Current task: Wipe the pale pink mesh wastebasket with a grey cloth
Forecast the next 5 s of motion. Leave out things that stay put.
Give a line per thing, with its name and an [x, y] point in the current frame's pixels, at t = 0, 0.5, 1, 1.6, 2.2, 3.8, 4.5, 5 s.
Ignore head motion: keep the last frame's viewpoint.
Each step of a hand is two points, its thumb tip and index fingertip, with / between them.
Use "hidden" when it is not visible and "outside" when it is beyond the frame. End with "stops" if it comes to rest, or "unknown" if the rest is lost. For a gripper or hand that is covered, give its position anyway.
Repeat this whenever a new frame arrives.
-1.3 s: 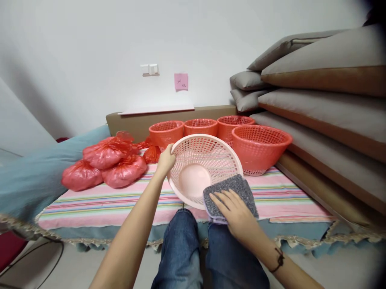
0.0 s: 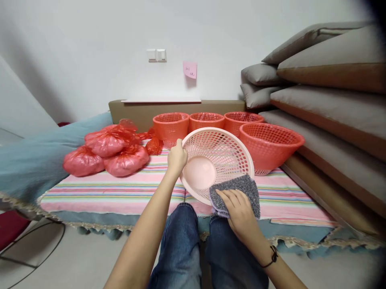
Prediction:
pale pink mesh wastebasket: [216, 166] [213, 167] [193, 177] [200, 168] [208, 176] [197, 168] [204, 179] [201, 177]
grey cloth with purple edge: [235, 197] [206, 199] [223, 203] [218, 199] [229, 198] [225, 195] [243, 189] [236, 191]
left hand: [182, 150]/[184, 145] [178, 162]/[180, 157] [169, 156]/[172, 151] [173, 155]/[176, 150] [181, 160]/[184, 153] [172, 177]/[165, 168] [171, 159]/[167, 150] [172, 167]/[169, 160]
right hand: [231, 208]/[217, 191] [196, 200]/[190, 186] [220, 214]/[203, 209] [220, 217]/[208, 196] [234, 197]/[227, 186] [224, 197]/[224, 187] [244, 193]/[239, 184] [237, 196]/[233, 186]

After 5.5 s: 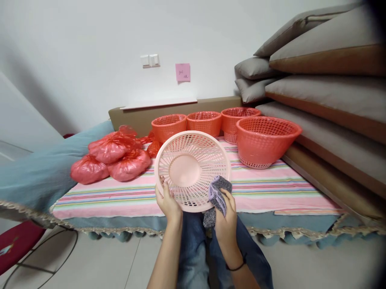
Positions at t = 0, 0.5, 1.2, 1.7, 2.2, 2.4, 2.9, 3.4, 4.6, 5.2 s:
pale pink mesh wastebasket: [201, 173] [203, 171] [196, 174] [195, 172] [197, 181] [195, 178] [192, 171] [204, 178] [203, 172] [203, 173]
grey cloth with purple edge: [218, 197] [233, 192] [230, 192] [225, 192] [234, 176] [230, 174] [220, 193] [243, 171] [238, 187] [243, 183]
right hand: [217, 203]/[216, 192] [235, 195]/[233, 185] [231, 196]/[228, 185] [227, 197]/[223, 188] [236, 186]/[231, 179] [232, 185]/[227, 177] [222, 198]/[218, 190] [245, 182]/[240, 175] [238, 192]/[236, 185] [242, 188]/[240, 180]

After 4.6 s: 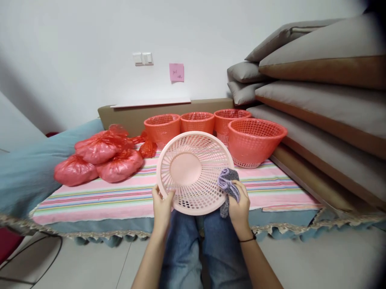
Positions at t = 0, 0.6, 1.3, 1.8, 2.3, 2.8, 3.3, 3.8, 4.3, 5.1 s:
pale pink mesh wastebasket: [195, 173] [196, 173] [194, 171] [194, 178] [190, 175] [187, 171] [184, 186] [183, 176] [188, 176] [198, 174]
grey cloth with purple edge: [229, 187] [233, 182] [226, 187] [231, 181] [217, 195] [213, 193] [224, 184] [213, 196] [223, 192] [220, 203]
left hand: [172, 188]/[163, 183] [168, 178]/[163, 172] [172, 185]/[161, 182] [165, 179]/[161, 174] [169, 190]/[161, 185] [180, 196]/[168, 189] [153, 182]/[149, 175] [157, 183]/[151, 179] [164, 188]/[157, 183] [179, 193]/[169, 189]
right hand: [229, 192]/[227, 185] [233, 187]/[231, 180] [228, 191]/[225, 184] [232, 187]/[229, 180] [217, 201]/[216, 192] [215, 200]/[212, 192] [227, 195]/[221, 187] [214, 202]/[212, 196] [223, 198]/[220, 191] [219, 207]/[221, 200]

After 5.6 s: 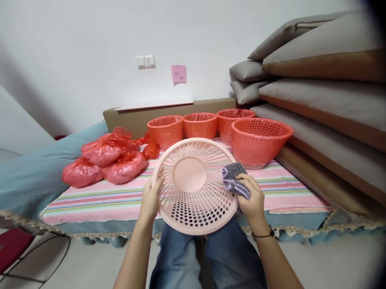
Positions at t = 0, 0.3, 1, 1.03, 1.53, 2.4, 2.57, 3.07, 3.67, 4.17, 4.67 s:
pale pink mesh wastebasket: [195, 185] [194, 179] [203, 174] [203, 174] [198, 173] [193, 151] [194, 155] [201, 155] [205, 157] stops
grey cloth with purple edge: [236, 181] [233, 185] [239, 187] [241, 186] [232, 193] [215, 186] [223, 170] [206, 162] [194, 159] [195, 167] [195, 179]
left hand: [165, 176]/[163, 169] [166, 177]/[162, 171] [177, 191]/[172, 187] [176, 189]/[171, 185] [171, 182]/[166, 176] [173, 158]/[170, 155] [175, 161]/[171, 157] [179, 163]/[175, 159] stops
right hand: [238, 191]/[233, 185] [235, 193]/[231, 185] [239, 195]/[236, 188] [242, 194]/[238, 187] [232, 200]/[230, 191] [219, 179]/[216, 174] [228, 160]/[223, 161] [208, 156]/[207, 156] [192, 165]/[187, 159] unknown

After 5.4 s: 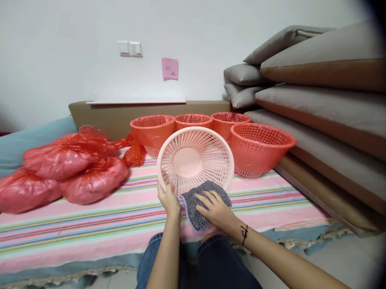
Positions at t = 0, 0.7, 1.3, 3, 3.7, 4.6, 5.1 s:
pale pink mesh wastebasket: [195, 166] [195, 169] [197, 168] [206, 174] [202, 194] [224, 212] [241, 226]
grey cloth with purple edge: [204, 204] [208, 207] [201, 209] [189, 194] [219, 258] [225, 263] [196, 194]
left hand: [171, 180]/[163, 173] [171, 185]/[162, 171] [175, 183]/[165, 171] [178, 182]/[171, 171] [167, 214]/[158, 187] [187, 234]/[175, 205] [196, 245]/[188, 215]
right hand: [203, 209]/[195, 207] [208, 216]/[195, 215] [204, 214]/[187, 211] [188, 200]/[181, 195] [223, 275]/[203, 277] [256, 265]/[219, 239] [199, 200]/[194, 190]

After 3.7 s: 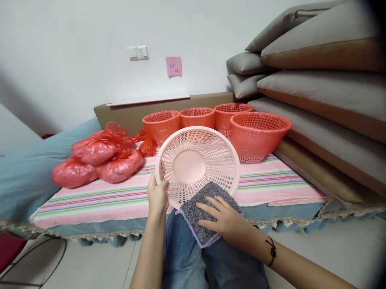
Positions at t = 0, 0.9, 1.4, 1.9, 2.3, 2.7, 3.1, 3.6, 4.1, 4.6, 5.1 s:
pale pink mesh wastebasket: [197, 169] [213, 181] [225, 190] [221, 189] [222, 188] [222, 187] [214, 188] [207, 191] [218, 187] [217, 181] [222, 180]
grey cloth with purple edge: [209, 212] [212, 214] [196, 173] [198, 190] [201, 209] [205, 228] [217, 227] [220, 224] [219, 223] [219, 203] [195, 175]
left hand: [171, 181]/[164, 163] [185, 194]/[177, 176] [191, 201]/[187, 183] [188, 199]/[184, 182] [188, 194]/[185, 181] [185, 190]/[185, 177] [178, 191]/[182, 175] [175, 194]/[170, 184] [177, 205]/[181, 206] [176, 181]/[176, 177] [181, 171]/[184, 170]
right hand: [211, 222]/[197, 222] [235, 215]/[209, 199] [198, 178]/[195, 170] unknown

